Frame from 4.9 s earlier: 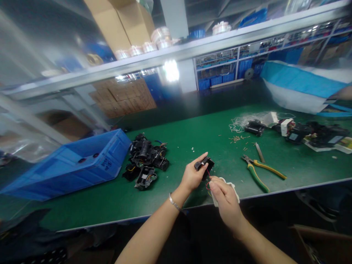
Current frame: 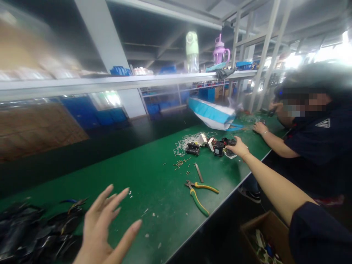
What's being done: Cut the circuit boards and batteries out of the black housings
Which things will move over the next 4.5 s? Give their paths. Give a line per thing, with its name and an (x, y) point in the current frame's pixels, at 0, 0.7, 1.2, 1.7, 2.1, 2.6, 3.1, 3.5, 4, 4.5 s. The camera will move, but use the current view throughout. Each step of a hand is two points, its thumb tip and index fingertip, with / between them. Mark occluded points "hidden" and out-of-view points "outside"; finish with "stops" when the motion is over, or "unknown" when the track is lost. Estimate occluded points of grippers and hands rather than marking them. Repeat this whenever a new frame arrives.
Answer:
black battery housing: (231, 144) (231, 134) (147, 236) (160, 222) (162, 222) (160, 225) stops
white cover with circuit board: hidden hidden (142, 243) (137, 238) (125, 244) (141, 240) (145, 249) (146, 258) outside (148, 263)
green and yellow cutting pliers: (199, 191) (199, 191) (199, 191) (199, 191) (199, 191) (196, 197) (191, 262) outside outside outside
left hand: (134, 221)/(126, 192) (170, 237)/(170, 208) (161, 236)/(161, 220) (140, 239)/(144, 231) (152, 256)/(152, 240) (161, 238)/(157, 235) (157, 248)/(158, 240) (155, 241)/(157, 241) (156, 243)/(158, 242) (156, 244)/(160, 243)
right hand: (228, 145)/(234, 137) (236, 125)/(235, 124) (140, 233)/(135, 202) (178, 227)/(167, 233) (197, 217)/(177, 225) (199, 207)/(201, 188) outside/(185, 252) outside outside outside

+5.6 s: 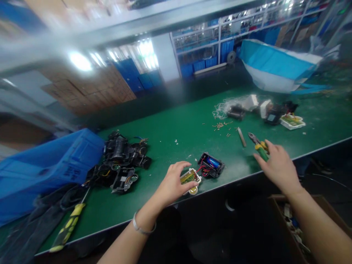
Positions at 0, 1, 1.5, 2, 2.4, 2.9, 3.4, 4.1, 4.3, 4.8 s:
black battery housing: (211, 166) (211, 166) (211, 166) (211, 166) (211, 166) (211, 166) (211, 166) (211, 166) (211, 166) (208, 155)
white cover with circuit board: (190, 180) (182, 171) (181, 167) (181, 166) (182, 166) (186, 166) (185, 164) (180, 158) (178, 162) (170, 163)
green and yellow cutting pliers: (261, 149) (267, 146) stops
thin metal pry tool: (241, 137) (224, 150) (196, 172) (193, 177) (192, 176) (194, 174) (208, 164) (230, 133) (232, 134) (237, 137)
left hand: (196, 184)/(192, 166) (185, 176)/(174, 159) (182, 165)/(180, 161) (182, 165)/(181, 162) (184, 167)/(181, 165) (187, 170)/(183, 170) (183, 166)/(185, 161) (182, 161)/(179, 160) (178, 160)/(176, 160) (168, 163)/(169, 157)
right hand: (256, 154)/(265, 141) (226, 159)/(221, 151) (197, 173)/(193, 172) (193, 176)/(188, 174) (193, 176)/(190, 179) (193, 173)/(196, 182) (207, 167)/(203, 164) (226, 137)/(227, 140) (221, 140)/(225, 129) (211, 162)/(208, 141)

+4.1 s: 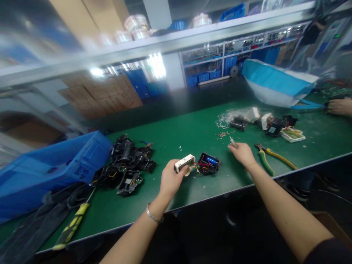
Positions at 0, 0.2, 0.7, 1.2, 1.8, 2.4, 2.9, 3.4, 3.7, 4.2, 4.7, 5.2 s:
black battery housing: (209, 164) (209, 164) (214, 160) (225, 156) (194, 166) (174, 160) (178, 162) (178, 164) (178, 164) (180, 163) (169, 165) (174, 168)
white cover with circuit board: (185, 164) (183, 168) (176, 168) (171, 177) (170, 193) (172, 192) (175, 191) (176, 191) (178, 192) (193, 196) (203, 199) (219, 212)
thin metal pry tool: (233, 142) (234, 143) (239, 147) stops
left hand: (186, 166)/(184, 165) (182, 166)/(180, 165) (173, 167)/(175, 161) (170, 175)/(170, 173) (181, 171)/(186, 149) (179, 167)/(172, 148) (183, 169)/(177, 154) (184, 166)/(181, 153) (187, 168)/(180, 152) (191, 169)/(183, 155) (166, 157)/(169, 155) (178, 164)/(175, 154)
right hand: (229, 146)/(230, 149) (224, 148)/(228, 139) (214, 169)/(212, 149) (221, 163)/(226, 143) (185, 184)/(195, 151) (189, 172)/(192, 158) (180, 175)/(185, 181) (187, 164)/(188, 176) (194, 167)/(202, 182) (198, 162)/(208, 176) (208, 163)/(211, 180) (191, 184)/(203, 192)

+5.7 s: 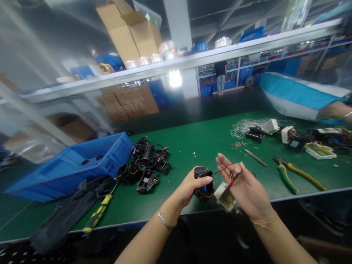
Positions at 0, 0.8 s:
black battery housing: (203, 183) (213, 189)
white cover with circuit board: (225, 197) (244, 205)
left hand: (211, 178)/(209, 173) (219, 183)/(216, 176)
right hand: (241, 161)/(241, 174) (252, 167)/(260, 188)

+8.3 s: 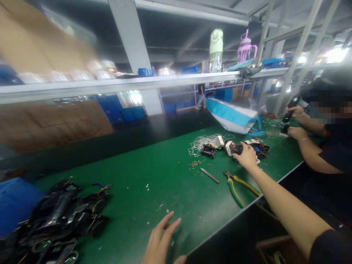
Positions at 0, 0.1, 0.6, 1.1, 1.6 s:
black battery housing: (238, 150) (235, 150) (233, 142) (148, 226) (183, 220)
white cover with circuit board: (229, 148) (228, 148) (223, 157) (136, 248) (124, 255)
right hand: (234, 153)/(241, 143) (233, 153)/(238, 144) (228, 144)/(232, 131) (155, 218)/(155, 187) (173, 217)/(180, 195)

